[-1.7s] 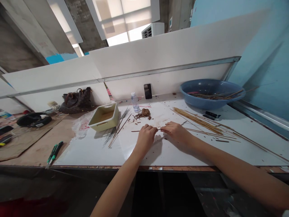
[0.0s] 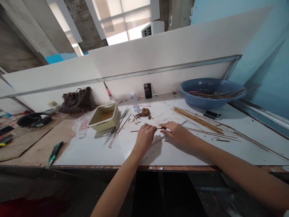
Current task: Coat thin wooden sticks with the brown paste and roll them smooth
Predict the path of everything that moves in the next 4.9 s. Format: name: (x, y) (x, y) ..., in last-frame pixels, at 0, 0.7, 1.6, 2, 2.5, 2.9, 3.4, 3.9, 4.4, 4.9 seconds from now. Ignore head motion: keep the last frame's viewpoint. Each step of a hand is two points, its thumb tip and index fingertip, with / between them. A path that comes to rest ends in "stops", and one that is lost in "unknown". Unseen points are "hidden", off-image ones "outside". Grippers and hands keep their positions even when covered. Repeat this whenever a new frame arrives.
right hand: (161, 131)/(158, 126) (163, 130)/(160, 131) stops

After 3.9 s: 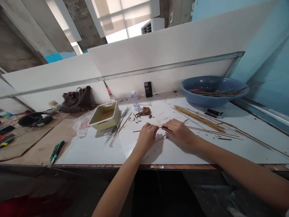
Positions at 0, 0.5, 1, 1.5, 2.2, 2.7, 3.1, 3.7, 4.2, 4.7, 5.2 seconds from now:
left hand: (157, 129)/(159, 131) (157, 128)/(159, 130) (157, 128)/(159, 129) (157, 128)/(159, 129) (156, 128)/(158, 129) (155, 127)/(157, 128) (154, 127)/(157, 125) (154, 127)/(157, 124) (156, 128)/(159, 125) stops
right hand: (163, 129)/(160, 129) (163, 129)/(159, 128) (163, 130)/(160, 129) (163, 129)/(159, 125) (164, 128)/(160, 127) (164, 128)/(159, 125) (164, 128)/(160, 127) (165, 126)/(161, 122) (164, 128)/(159, 126) stops

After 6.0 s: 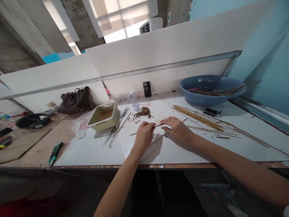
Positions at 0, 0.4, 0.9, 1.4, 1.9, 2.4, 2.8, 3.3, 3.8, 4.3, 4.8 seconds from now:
thin wooden stick coated with brown paste: (154, 127) (154, 128) (152, 133) (152, 135) (153, 136) (152, 135) (152, 136) (152, 132) stops
left hand: (153, 128)/(156, 125) (154, 131)/(155, 126) (152, 142)/(150, 132) (152, 145)/(150, 134) (152, 145)/(150, 134) (152, 145)/(149, 134) (154, 145)/(151, 136) (154, 140)/(148, 130) (153, 138)/(148, 130) (152, 138)/(147, 129) (151, 135)/(146, 128)
right hand: (162, 128)/(158, 125) (161, 129)/(157, 128) (153, 143)/(153, 131) (153, 145)/(154, 132) (154, 146)/(155, 132) (154, 146)/(154, 133) (160, 146)/(157, 133) (154, 140)/(154, 129) (154, 140)/(154, 129) (153, 139)/(154, 127) (152, 136)/(153, 126)

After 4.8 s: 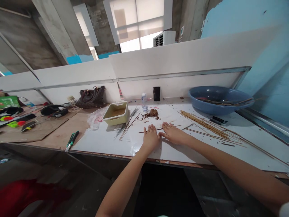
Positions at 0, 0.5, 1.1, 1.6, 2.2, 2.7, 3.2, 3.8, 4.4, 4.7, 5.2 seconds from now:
right hand: (159, 135)/(160, 126) (162, 142)/(161, 129) (161, 139)/(161, 127) (160, 140)/(160, 129) (160, 140)/(161, 129) (163, 138)/(163, 128) (161, 140)/(161, 130) (161, 140)/(161, 130) (164, 137)/(163, 125) (161, 142)/(161, 131) (163, 141)/(163, 128)

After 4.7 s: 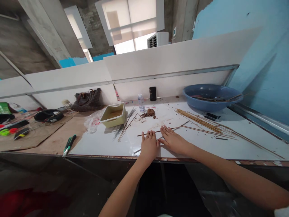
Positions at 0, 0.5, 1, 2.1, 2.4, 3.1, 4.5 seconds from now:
thin wooden stick coated with brown paste: (158, 131) (158, 131) (158, 131) (158, 132) (157, 127) (160, 132) (164, 114)
left hand: (157, 140)/(154, 131) (158, 139)/(154, 131) (157, 138)/(154, 131) (156, 139)/(154, 132) (155, 134)/(153, 128) (149, 132)/(150, 122) (147, 116)/(148, 116)
right hand: (159, 141)/(158, 130) (161, 139)/(160, 127) (158, 141)/(159, 129) (158, 142)/(160, 130) (157, 134)/(159, 125) (176, 130)/(176, 129) (183, 114)/(179, 115)

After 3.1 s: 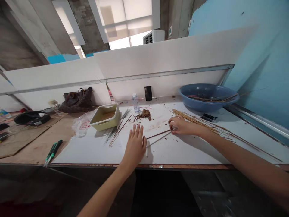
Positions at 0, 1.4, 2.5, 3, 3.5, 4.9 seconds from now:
thin wooden stick coated with brown paste: (156, 135) (160, 115) stops
left hand: (143, 136)/(144, 125) (142, 118)/(143, 117) (142, 117)/(142, 118) (141, 116)/(141, 117) (141, 116)/(142, 117) (144, 120)/(143, 114)
right hand: (172, 132)/(173, 132) (180, 115)/(176, 116) (180, 114)/(177, 116) stops

